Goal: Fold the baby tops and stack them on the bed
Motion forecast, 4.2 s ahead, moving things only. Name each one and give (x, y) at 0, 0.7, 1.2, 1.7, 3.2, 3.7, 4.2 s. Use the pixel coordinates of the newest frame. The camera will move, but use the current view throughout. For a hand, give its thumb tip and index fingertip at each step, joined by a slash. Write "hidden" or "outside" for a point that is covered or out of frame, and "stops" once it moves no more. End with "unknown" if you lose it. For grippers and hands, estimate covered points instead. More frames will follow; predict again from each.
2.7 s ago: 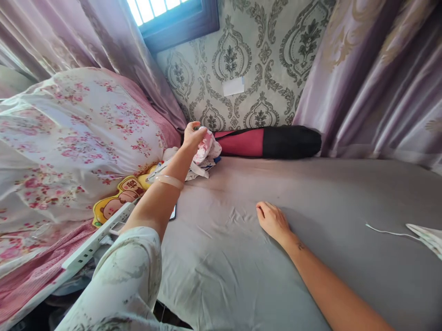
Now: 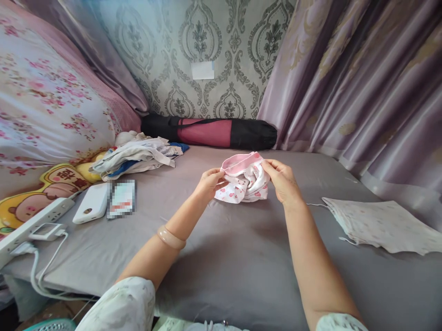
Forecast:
white baby top with pink heart print and pink trim: (245, 181) (243, 196) (235, 203) (236, 191) (244, 152) (248, 148) (237, 183)
left hand: (230, 171)/(225, 172) (216, 164)/(215, 166) (216, 177)/(212, 181) (208, 157)/(206, 157) (209, 96)/(209, 97) unknown
right hand: (260, 161)/(258, 163) (282, 169)/(278, 171) (254, 180)/(261, 185) (270, 161)/(275, 166) (294, 95)/(295, 102) (296, 101)/(289, 107) (310, 111)/(308, 120)

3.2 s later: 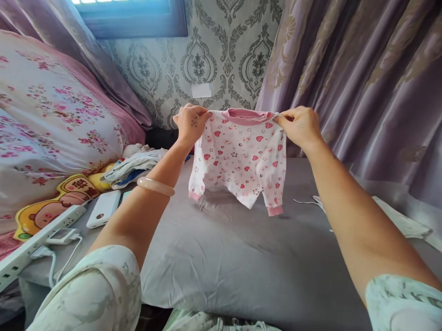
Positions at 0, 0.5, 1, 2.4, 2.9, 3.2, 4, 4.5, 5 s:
white baby top with pink heart print and pink trim: (240, 156) (242, 152) (235, 179) (229, 209) (228, 209) (230, 209) stops
right hand: (275, 112)/(277, 116) (276, 116)/(272, 120) (283, 123)/(285, 130) (249, 173)/(251, 175) (244, 176)/(242, 173) (237, 180)/(239, 173) (279, 208)/(289, 211) (291, 203)/(294, 201) (308, 183)/(306, 183)

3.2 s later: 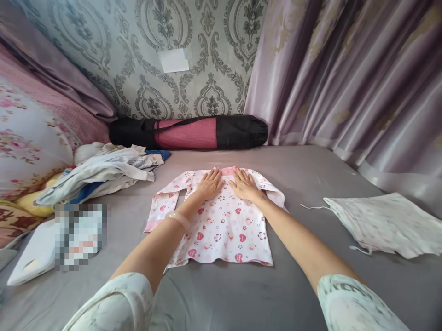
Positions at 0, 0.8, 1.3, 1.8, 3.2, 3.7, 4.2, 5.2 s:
left hand: (223, 181)/(222, 172) (223, 182)/(222, 172) (228, 181)/(230, 175) (258, 183)/(255, 174) (260, 185)/(256, 175) (262, 187)/(258, 176) (230, 199)/(229, 187) (155, 211)/(147, 208)
right hand: (229, 181)/(232, 171) (284, 217)/(296, 220) (299, 210)/(302, 208) (318, 181)/(314, 179) (276, 181)/(274, 175) (297, 178)/(298, 174) (242, 180)/(239, 173) (196, 183)/(197, 175)

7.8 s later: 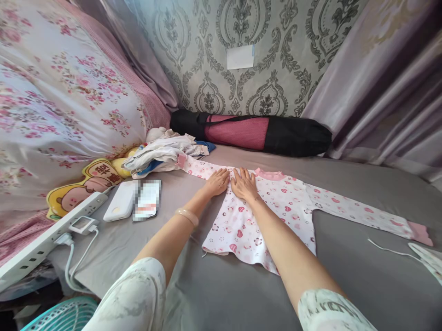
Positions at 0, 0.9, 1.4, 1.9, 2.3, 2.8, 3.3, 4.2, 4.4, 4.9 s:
white baby top with pink heart print and pink trim: (262, 215) (262, 215) (262, 215) (262, 215) (262, 215) (264, 216) (264, 216) (267, 227) stops
left hand: (228, 178)/(230, 172) (223, 172)/(224, 166) (252, 181)/(251, 174) (264, 196)/(262, 189) (327, 305)/(308, 277) (332, 290)/(317, 286) (341, 306)/(326, 298) (222, 233)/(213, 239) (224, 227)/(206, 235) (216, 232)/(204, 232)
right hand: (233, 178)/(235, 169) (244, 180)/(246, 171) (276, 184)/(282, 175) (296, 185)/(292, 177) (320, 212)/(303, 205) (321, 209)/(304, 205) (324, 212)/(305, 203) (313, 270)/(323, 280) (313, 266)/(322, 274) (316, 270)/(321, 268)

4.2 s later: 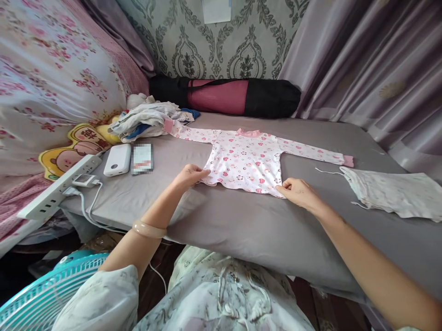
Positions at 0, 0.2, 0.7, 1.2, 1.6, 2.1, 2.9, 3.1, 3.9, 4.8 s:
left hand: (212, 172)/(204, 177) (212, 167)/(199, 174) (207, 173)/(197, 175) (223, 160)/(225, 161) (235, 158)/(234, 152) (231, 157)/(224, 148) (241, 177)/(239, 164) (241, 177)/(239, 163) (240, 164)/(237, 154) (241, 164)/(237, 154)
right hand: (277, 188)/(283, 192) (277, 185)/(282, 188) (279, 188)/(283, 186) (261, 167)/(256, 165) (239, 161)/(240, 152) (265, 159)/(275, 153) (254, 171)/(256, 160) (255, 170)/(256, 160) (250, 157)/(253, 149) (251, 138)/(256, 134)

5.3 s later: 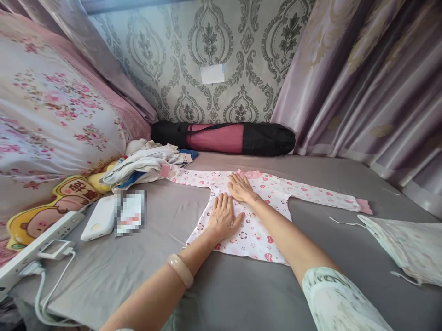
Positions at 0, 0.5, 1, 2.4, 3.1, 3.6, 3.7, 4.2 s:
white baby top with pink heart print and pink trim: (244, 211) (244, 211) (244, 211) (250, 214) (269, 212) (278, 211) (279, 210) (270, 213)
left hand: (243, 214)/(231, 197) (241, 214)/(230, 197) (241, 215)/(229, 198) (275, 190)/(276, 189) (290, 197)/(285, 184) unknown
right hand: (228, 184)/(229, 176) (228, 179)/(231, 172) (270, 187)/(276, 180) (342, 200)/(351, 200) (349, 170)/(358, 176) (338, 163)/(344, 167) (335, 162)/(341, 166) (298, 165)/(302, 166)

